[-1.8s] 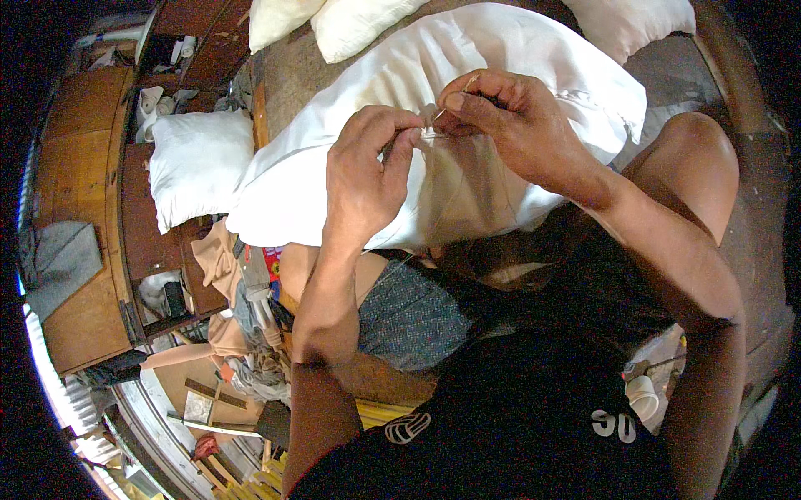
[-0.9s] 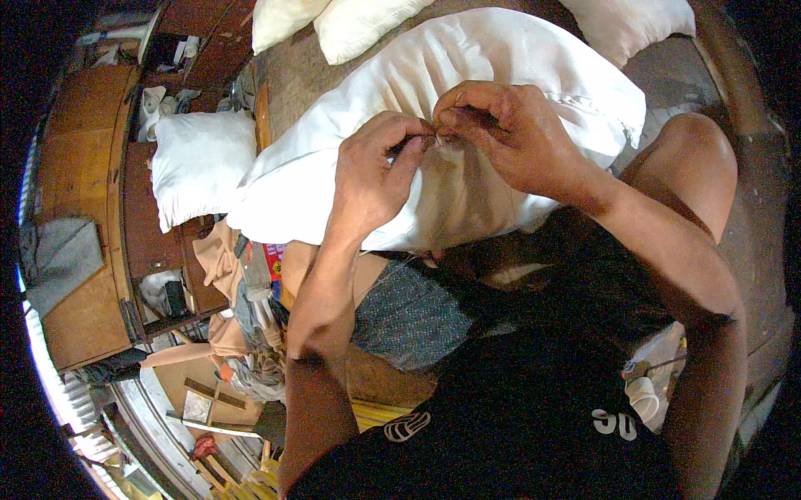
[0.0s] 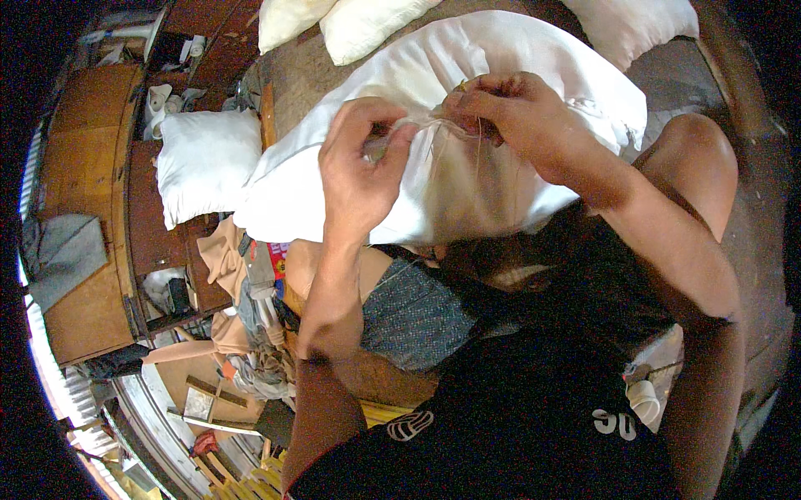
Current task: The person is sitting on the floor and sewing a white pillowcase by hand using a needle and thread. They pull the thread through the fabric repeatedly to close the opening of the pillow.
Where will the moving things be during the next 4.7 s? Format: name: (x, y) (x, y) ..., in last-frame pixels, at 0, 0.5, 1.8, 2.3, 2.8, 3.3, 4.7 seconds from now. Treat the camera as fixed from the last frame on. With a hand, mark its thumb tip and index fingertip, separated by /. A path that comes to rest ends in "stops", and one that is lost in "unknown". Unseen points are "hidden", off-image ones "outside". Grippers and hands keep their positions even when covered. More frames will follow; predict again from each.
large white pillow in pillowcase: (446, 141) (451, 140) (442, 139) (427, 145) (439, 140) (442, 139) (436, 134)
sewing needle with thread: (436, 112) (436, 132) (182, 285) (200, 391) (263, 305) (219, 347) (453, 94)
left hand: (412, 133)/(403, 122) (431, 155)/(428, 135) (181, 298)/(183, 290) (213, 368)/(208, 364) (284, 301)/(281, 295) (239, 351)/(226, 352) (406, 156)/(391, 133)
right hand: (452, 105)/(448, 117) (455, 94)/(452, 106) (523, 93)/(517, 92) (520, 96)/(516, 96) (530, 105)/(523, 101) (524, 107)/(514, 103) (470, 90)/(452, 88)

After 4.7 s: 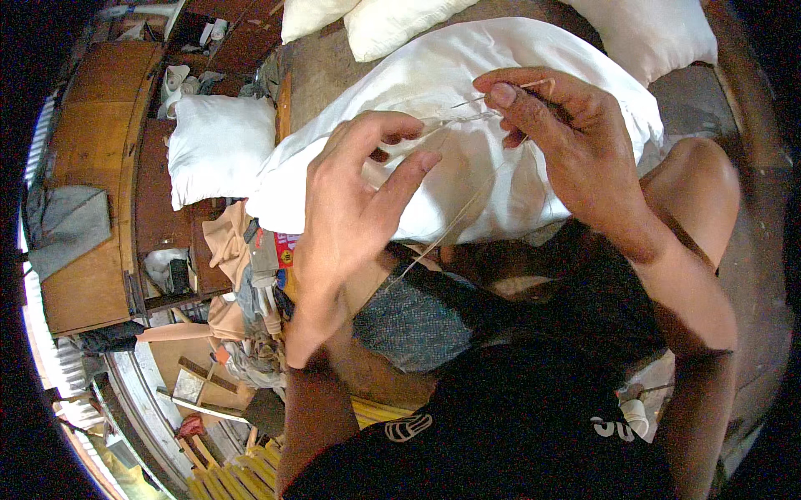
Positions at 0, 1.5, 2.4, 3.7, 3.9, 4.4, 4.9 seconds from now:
sewing needle with thread: (473, 101) (468, 101) (468, 106) (446, 108) (441, 115) (442, 117) (452, 117)
left hand: (421, 159)/(408, 135) (421, 139)/(418, 129) (421, 135)/(426, 124) (416, 131)/(421, 120) (419, 132)/(423, 122) (416, 132)/(422, 120) (424, 141)/(423, 128)
right hand: (491, 99)/(473, 95) (479, 92)/(473, 85) (476, 97)/(470, 94) (457, 105)/(457, 102) (451, 107)/(448, 111) (455, 107)/(446, 115) (458, 102)/(451, 107)

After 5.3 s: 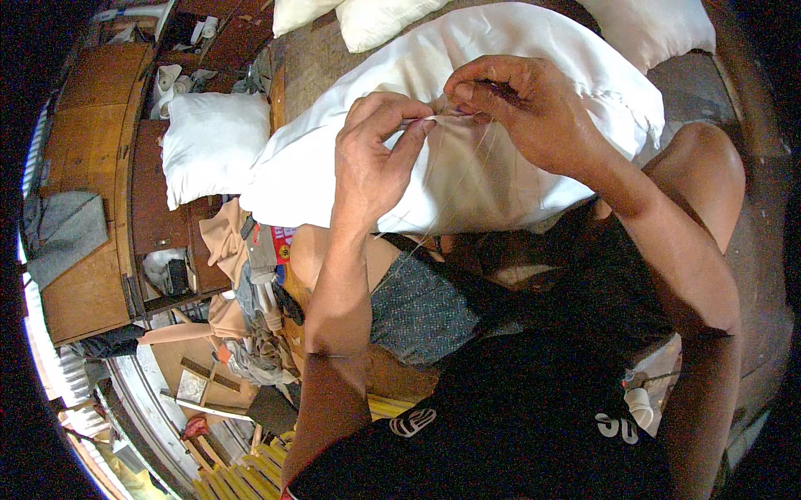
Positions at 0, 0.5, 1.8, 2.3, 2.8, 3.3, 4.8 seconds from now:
large white pillow in pillowcase: (453, 130) (449, 131) (452, 133) (454, 134) (460, 130) (470, 123) (460, 130)
sewing needle with thread: (448, 104) (444, 103) (445, 113) (455, 106) (451, 118) (271, 192) (196, 329)
left hand: (424, 125)/(423, 114) (421, 125)/(419, 115) (430, 125)/(432, 114) (436, 127)/(436, 118) (441, 136)/(438, 122) (282, 206)/(281, 201) (203, 329)/(203, 330)
right hand: (460, 90)/(454, 93) (457, 89)/(451, 92) (453, 104)/(452, 112) (461, 103)/(455, 113) (470, 96)/(461, 103) (527, 83)/(520, 79) (533, 99)/(524, 95)

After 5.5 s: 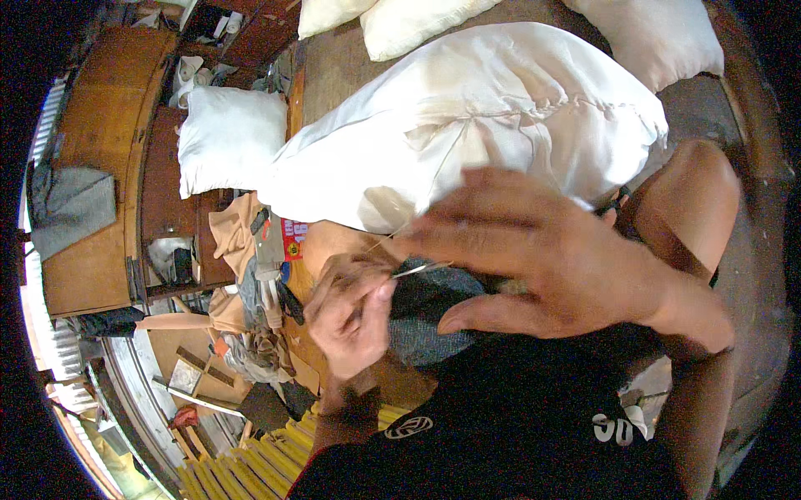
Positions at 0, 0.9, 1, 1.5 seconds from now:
sewing needle with thread: (411, 271) (543, 52) (524, 61) (500, 84)
left hand: (374, 282)/(375, 278) (418, 142)/(410, 128) (428, 147)/(421, 135) (440, 143)/(434, 133)
right hand: (459, 292)/(425, 240) (548, 41)/(521, 36) (528, 58)/(506, 53) (505, 76)/(494, 77)

